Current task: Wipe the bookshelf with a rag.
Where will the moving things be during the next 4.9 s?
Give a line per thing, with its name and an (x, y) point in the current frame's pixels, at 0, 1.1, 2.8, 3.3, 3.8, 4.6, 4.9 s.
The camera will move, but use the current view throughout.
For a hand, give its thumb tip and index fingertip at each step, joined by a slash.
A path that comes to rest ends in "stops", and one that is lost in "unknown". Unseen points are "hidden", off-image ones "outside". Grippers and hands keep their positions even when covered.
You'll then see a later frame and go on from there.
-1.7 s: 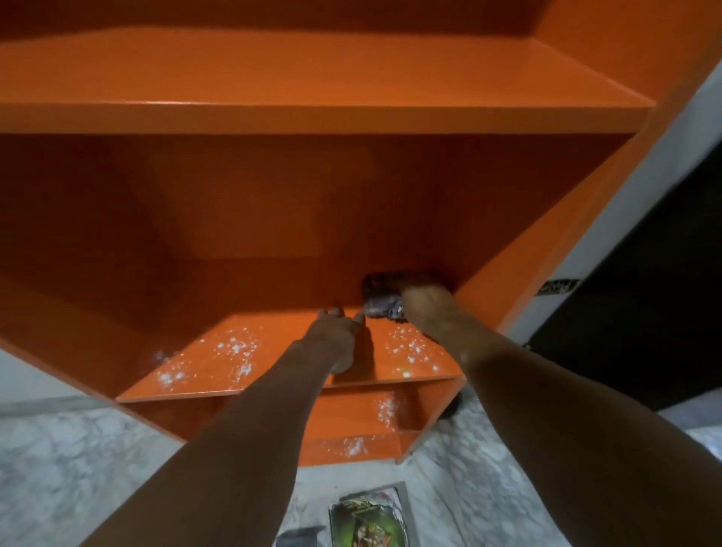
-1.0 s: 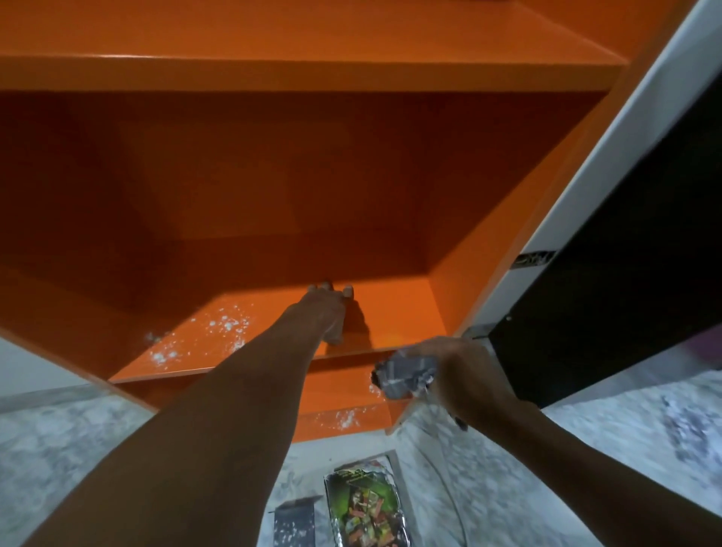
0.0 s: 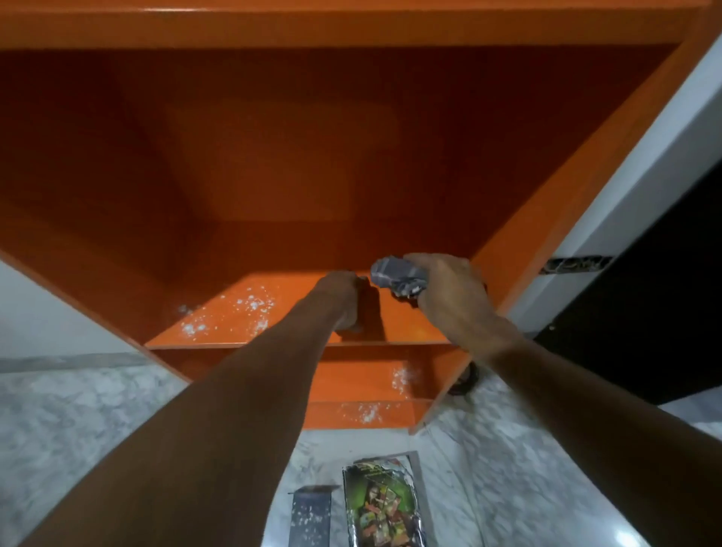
gray checked rag: (402, 277) hidden hidden hidden (150, 382) (245, 356) (343, 357)

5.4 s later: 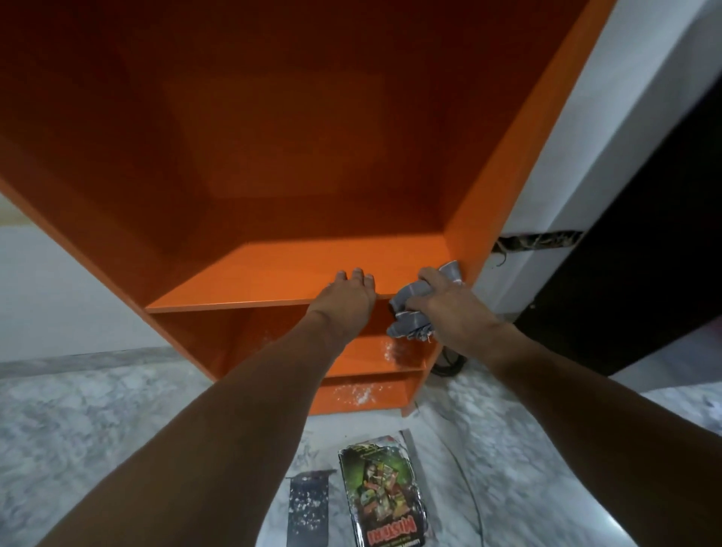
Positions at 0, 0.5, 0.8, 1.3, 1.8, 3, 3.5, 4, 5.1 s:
gray checked rag: (415, 309) (417, 307) (422, 312) (428, 344) (381, 343) (376, 326) (380, 311) (385, 332) (383, 324)
left hand: (344, 301)/(366, 266) (368, 283)/(367, 281) (371, 283)/(370, 279) (364, 293)/(365, 282) (364, 349)/(358, 342) (370, 328)/(360, 335) (360, 342)/(349, 330) (357, 347)/(349, 325) (356, 344)/(347, 323)
right hand: (432, 314)/(403, 300) (444, 308)/(428, 298) (450, 314)/(437, 307) (446, 348)/(433, 323) (408, 347)/(395, 332) (392, 327)/(392, 332) (392, 316)/(391, 305) (397, 332)/(396, 330) (394, 325)/(395, 323)

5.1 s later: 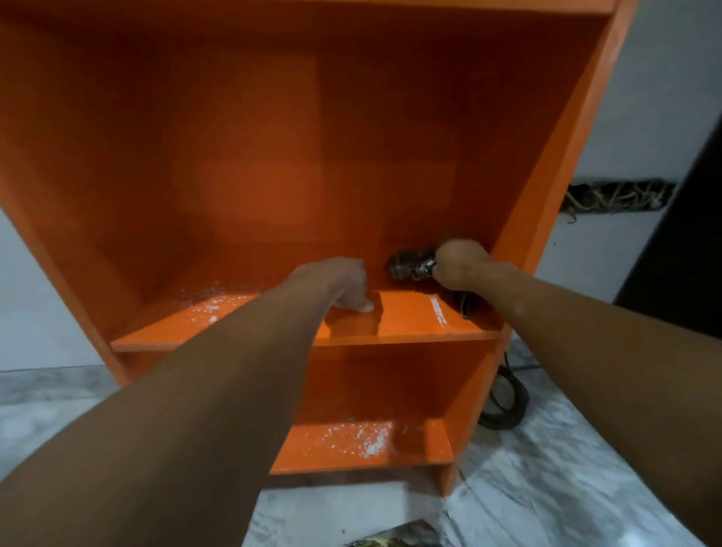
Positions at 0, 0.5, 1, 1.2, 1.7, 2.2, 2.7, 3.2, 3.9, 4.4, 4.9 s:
gray checked rag: (415, 266) (416, 350) (419, 270) (387, 280) (329, 282) (313, 273) (260, 270) (195, 314) (189, 273) (128, 386) (133, 356)
left hand: (370, 303)/(354, 280) (351, 296)/(347, 301) (320, 281)/(319, 283) (294, 292)/(287, 291) (271, 297)/(268, 300) (254, 286)/(255, 285) (151, 279)/(157, 281) (89, 340)/(131, 289) (93, 327)/(113, 268) (74, 320)/(93, 245) (78, 302)/(95, 250)
right hand: (435, 263)/(436, 265) (435, 363)/(411, 343) (433, 287)/(418, 279) (387, 293)/(390, 292) (337, 298)/(317, 275) (307, 286)/(326, 285) (263, 288)/(255, 270) (204, 334)/(193, 320) (187, 283)/(187, 270) (157, 384)/(145, 384) (162, 370)/(135, 355)

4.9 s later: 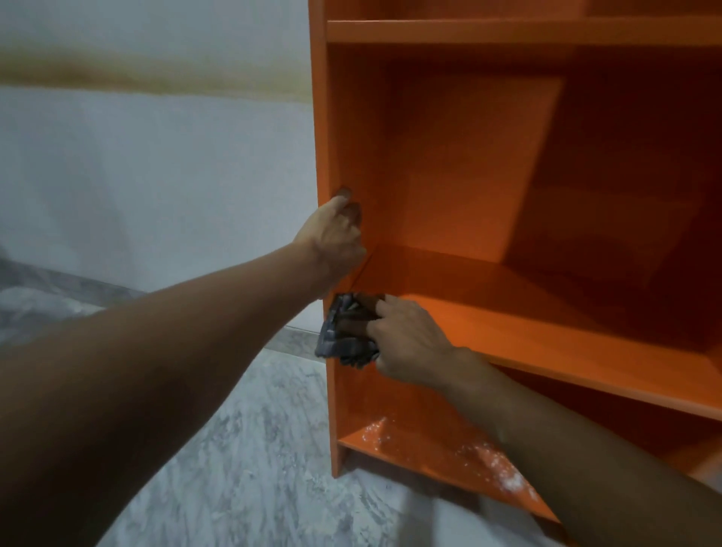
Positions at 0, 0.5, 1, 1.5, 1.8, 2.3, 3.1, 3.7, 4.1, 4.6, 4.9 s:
gray checked rag: (349, 332) (460, 366) (657, 416) (669, 403) (628, 463) (609, 436) (566, 436) (535, 406) (525, 447) (556, 476) (524, 443)
left hand: (323, 279)/(338, 240) (422, 339)/(435, 303) (559, 371)/(570, 330) (627, 395)/(628, 343) (624, 396)/(632, 346) (575, 410)/(612, 382) (549, 432)/(547, 420) (488, 432)/(487, 425) (498, 433)/(494, 433) (487, 455)/(479, 450) (488, 449)/(480, 437)
right hand: (371, 351)/(347, 331) (485, 382)/(456, 360) (703, 470)/(665, 436) outside/(712, 408) (663, 512)/(649, 460) (609, 443)/(619, 428) (572, 446)/(580, 437) (549, 403)/(540, 405) (544, 456)/(538, 444) (574, 486)/(557, 475) (535, 450)/(529, 423)

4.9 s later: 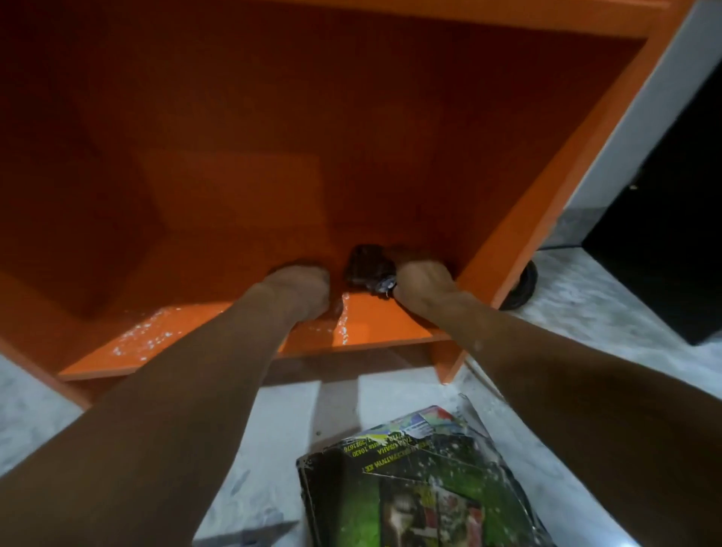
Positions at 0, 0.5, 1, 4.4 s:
gray checked rag: (373, 271) (420, 371) (367, 251) (99, 390)
left hand: (331, 293)/(321, 286) (322, 296)/(316, 293) (281, 296)/(285, 291) outside/(53, 293)
right hand: (387, 273)/(376, 246) (459, 379)/(416, 352) (362, 267)/(373, 245) (129, 402)/(82, 389)

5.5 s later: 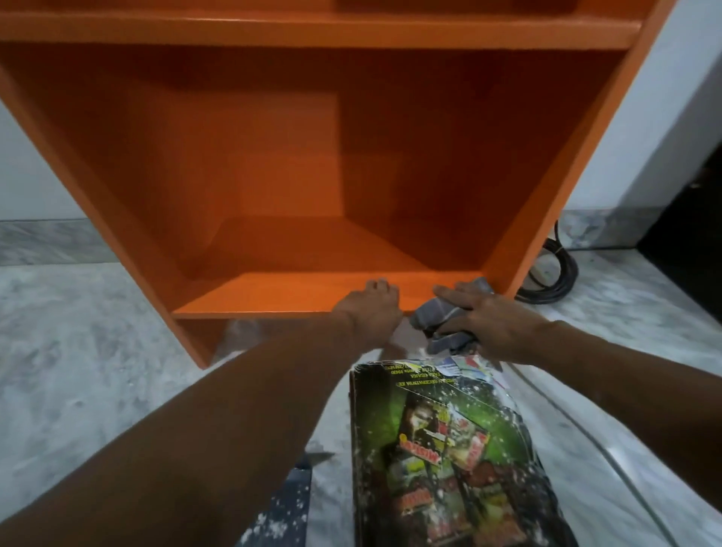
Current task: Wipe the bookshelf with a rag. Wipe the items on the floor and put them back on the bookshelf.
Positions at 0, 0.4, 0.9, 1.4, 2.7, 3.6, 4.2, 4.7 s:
gray checked rag: (448, 319) (446, 324) (451, 329) (456, 312) (519, 309) (465, 360) (487, 375) (719, 198)
green and black Misteri magazine: (451, 462) (451, 462) (451, 462) (451, 462) (451, 462) (440, 500) (462, 503) (495, 387)
left hand: (387, 320)/(386, 287) (411, 325)/(415, 283) (407, 314)/(421, 289) (419, 342)/(447, 289) (472, 302)/(474, 309) (380, 406)/(368, 400) (416, 410)/(427, 399) (489, 222)/(496, 196)
right hand: (466, 333)/(425, 327) (477, 324)/(457, 301) (485, 329)/(455, 297) (485, 312)/(473, 296) (530, 322)/(550, 316) (498, 374)/(498, 378) (533, 397)/(479, 355) (707, 237)/(707, 205)

